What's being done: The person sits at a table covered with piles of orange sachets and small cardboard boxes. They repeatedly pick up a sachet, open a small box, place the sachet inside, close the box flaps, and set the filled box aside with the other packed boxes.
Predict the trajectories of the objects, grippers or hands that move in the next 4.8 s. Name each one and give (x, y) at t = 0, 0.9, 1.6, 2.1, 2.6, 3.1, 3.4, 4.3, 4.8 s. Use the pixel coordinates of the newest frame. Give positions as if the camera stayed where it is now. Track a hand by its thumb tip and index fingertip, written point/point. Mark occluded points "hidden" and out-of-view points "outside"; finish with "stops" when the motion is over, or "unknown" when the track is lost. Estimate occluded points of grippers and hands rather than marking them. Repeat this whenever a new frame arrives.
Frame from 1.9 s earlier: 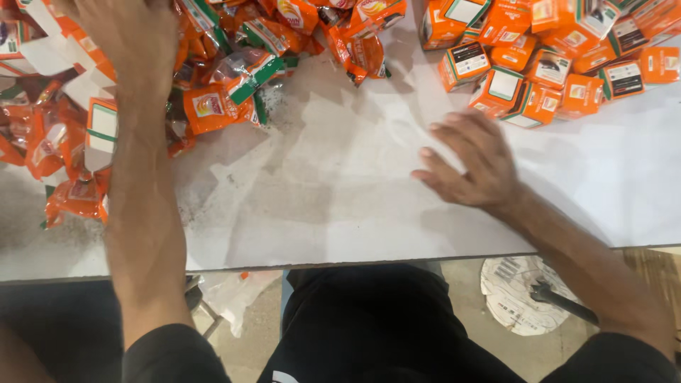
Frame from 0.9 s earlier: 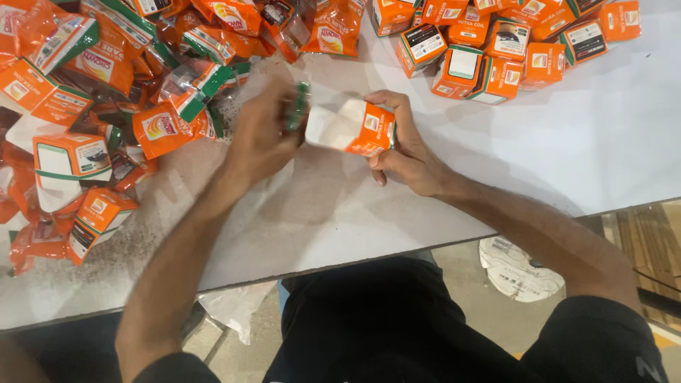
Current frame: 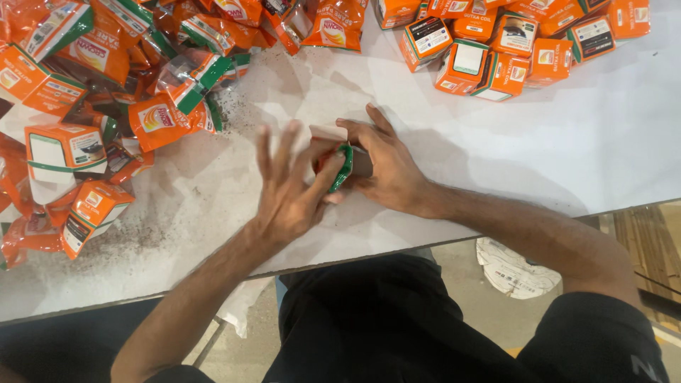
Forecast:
small orange cardboard box: (343, 160) (331, 138) (337, 141) (354, 99) (447, 7) stops
small orange cardboard box: hidden hidden hidden hidden outside (359, 114) (353, 128) (338, 141) (335, 132)
orange and green sachet: (335, 23) (335, 23) (335, 23) (335, 23) (335, 23) (346, 5) (337, 52) (339, 141) (336, 135)
left hand: (342, 183)/(332, 157) (318, 137)/(327, 122) (335, 158)/(329, 149) (305, 142)/(291, 121) outside (346, 26)/outside (334, 59)/(332, 28) (345, 158)/(341, 127) (338, 132)/(333, 119)
right hand: (339, 185)/(339, 127) (343, 162)/(336, 136) (349, 161)/(362, 133) (364, 117)/(361, 78) (353, 137)/(359, 84) (351, 144)/(357, 94) (353, 158)/(358, 112) (345, 168)/(344, 121) (344, 165)/(355, 108)

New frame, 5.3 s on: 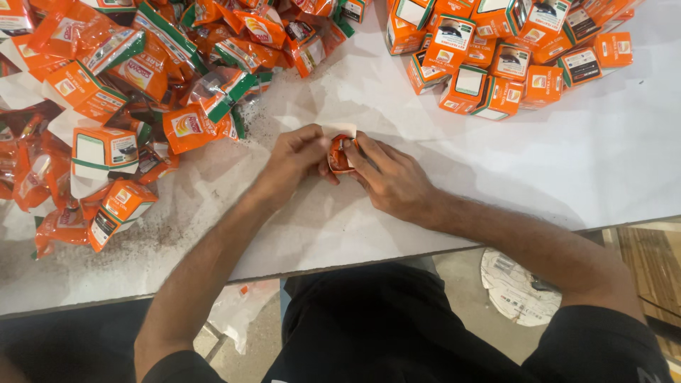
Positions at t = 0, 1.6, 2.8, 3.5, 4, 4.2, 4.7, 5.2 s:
small orange cardboard box: (340, 151) (382, 79) stops
small orange cardboard box: hidden hidden (342, 167) (341, 155) (341, 161) (339, 159) (331, 156) (337, 162)
orange and green sachet: (223, 91) (223, 91) (256, 136) (335, 155) (344, 169) (339, 167) (330, 162) hidden
left hand: (327, 146)/(342, 140) (172, 1)/outside (256, 151)/(232, 118) (352, 174)/(344, 158) (338, 164)/(334, 151) (338, 170)/(317, 134) (330, 168)/(332, 153) (336, 175)/(338, 149)
right hand: (356, 178)/(347, 146) (350, 165)/(358, 108) (339, 201)/(340, 152) (349, 188)/(346, 148) (345, 191)/(348, 146) (346, 191)/(348, 144) (351, 188)/(336, 153) (351, 185)/(352, 163)

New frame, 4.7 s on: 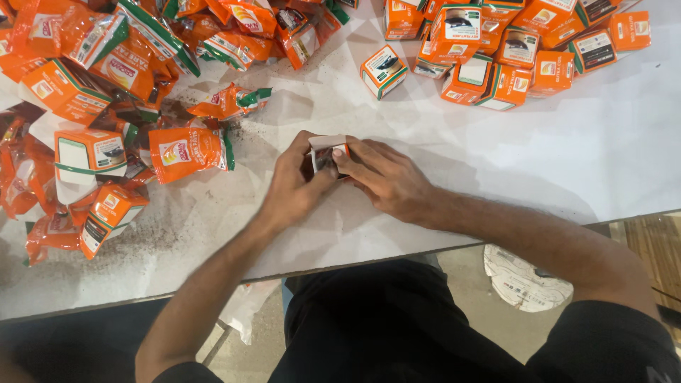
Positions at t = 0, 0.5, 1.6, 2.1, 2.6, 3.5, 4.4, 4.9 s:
small orange cardboard box: (330, 156) (336, 162) (343, 165) (379, 71) (412, 58) stops
small orange cardboard box: hidden hidden hidden hidden hidden (358, 160) (337, 153) (339, 153)
orange and green sachet: (228, 102) (228, 102) (228, 102) (228, 102) (228, 102) (341, 168) (329, 149) hidden
left hand: (329, 168)/(330, 152) (335, 175)/(337, 149) (342, 184)/(333, 171) (260, 34)/(241, 1) outside (344, 190)/(337, 184) (343, 144)/(344, 134) (343, 154)/(338, 133)
right hand: (352, 187)/(335, 153) (352, 184)/(352, 162) (340, 187)/(334, 126) (371, 89)/(389, 45) (352, 134)/(380, 52) (353, 185)/(348, 138) (351, 178)/(349, 146) (348, 176)/(351, 156)

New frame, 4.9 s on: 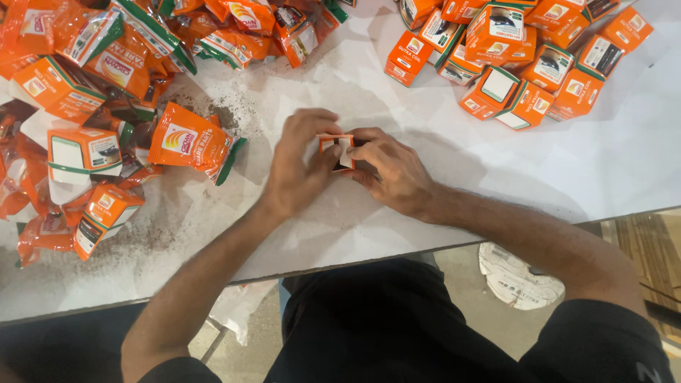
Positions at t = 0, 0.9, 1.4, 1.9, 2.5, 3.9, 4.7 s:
small orange cardboard box: (336, 152) (366, 115) (362, 75) stops
small orange cardboard box: (84, 155) (84, 155) (313, 189) (337, 163) (345, 165) (330, 165) (340, 165)
orange and green sachet: (194, 143) (194, 143) (194, 143) (235, 130) (336, 171) hidden hidden
left hand: (341, 154)/(335, 133) (278, 165)/(270, 133) (316, 192)/(313, 150) (229, 149)/(248, 119) (331, 188)/(326, 164) (316, 158)/(324, 155) (332, 183)/(330, 173)
right hand: (346, 176)/(349, 155) (368, 132)/(362, 99) (326, 201)/(314, 149) (340, 190)/(336, 145) (338, 193)/(340, 147) (344, 189)/(341, 171) (345, 186)/(357, 159)

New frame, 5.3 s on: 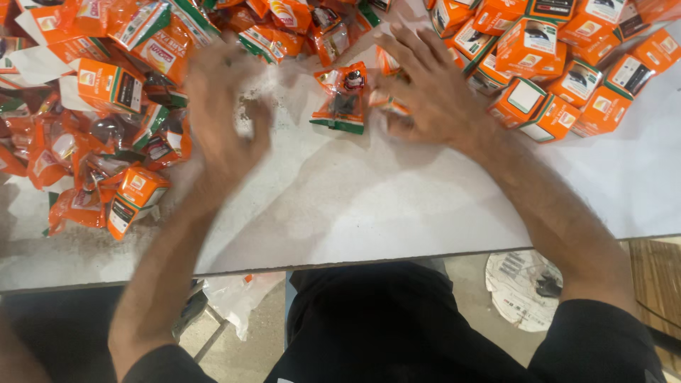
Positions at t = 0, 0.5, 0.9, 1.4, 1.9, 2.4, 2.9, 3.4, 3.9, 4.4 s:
small orange cardboard box: (389, 59) (448, 15) stops
small orange cardboard box: (392, 101) (421, 37) stops
small orange cardboard box: hidden (272, 33) (378, 139) (367, 161) (358, 160) (348, 150) (351, 151) (358, 157) (359, 158) (437, 71)
orange and green sachet: (342, 98) (342, 98) (352, 90) (335, 145) (365, 157) (357, 150) hidden hidden hidden hidden
left hand: (251, 93)/(249, 58) (293, 35)/outside (351, 90)/(318, 62) (315, 155)/(316, 143) (355, 180)/(361, 158) (350, 144)/(339, 147) (355, 151)/(353, 145) (354, 177)/(353, 155) (364, 202)/(365, 167) outside
right hand: (391, 113)/(388, 71) (385, 129)/(391, 69) (366, 171)/(378, 121) (365, 185)/(372, 138) (359, 188)/(366, 139) (364, 180)/(370, 139) (361, 178)/(364, 160) (364, 179)/(384, 154) (370, 182)/(371, 140) (358, 159)/(372, 99)

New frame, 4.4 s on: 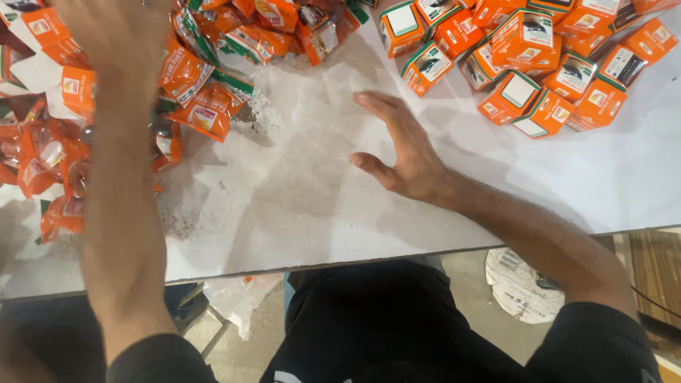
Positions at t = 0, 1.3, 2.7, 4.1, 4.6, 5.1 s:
small orange cardboard box: hidden (341, 153) (331, 150) (341, 159) (396, 53) (396, 53)
orange and green sachet: (212, 106) (330, 165) (329, 150) hidden hidden hidden
orange and green sachet: (255, 44) (255, 44) (255, 44) (255, 44) (255, 44) (278, 45)
left hand: outside (341, 186)/(323, 161) (333, 160)/(338, 141) (338, 180)/(341, 166) unknown
right hand: (349, 160)/(361, 99) (352, 177)/(348, 134) (342, 186)/(331, 147) (349, 178)/(344, 126) (353, 137)/(362, 81) (338, 184)/(346, 122)

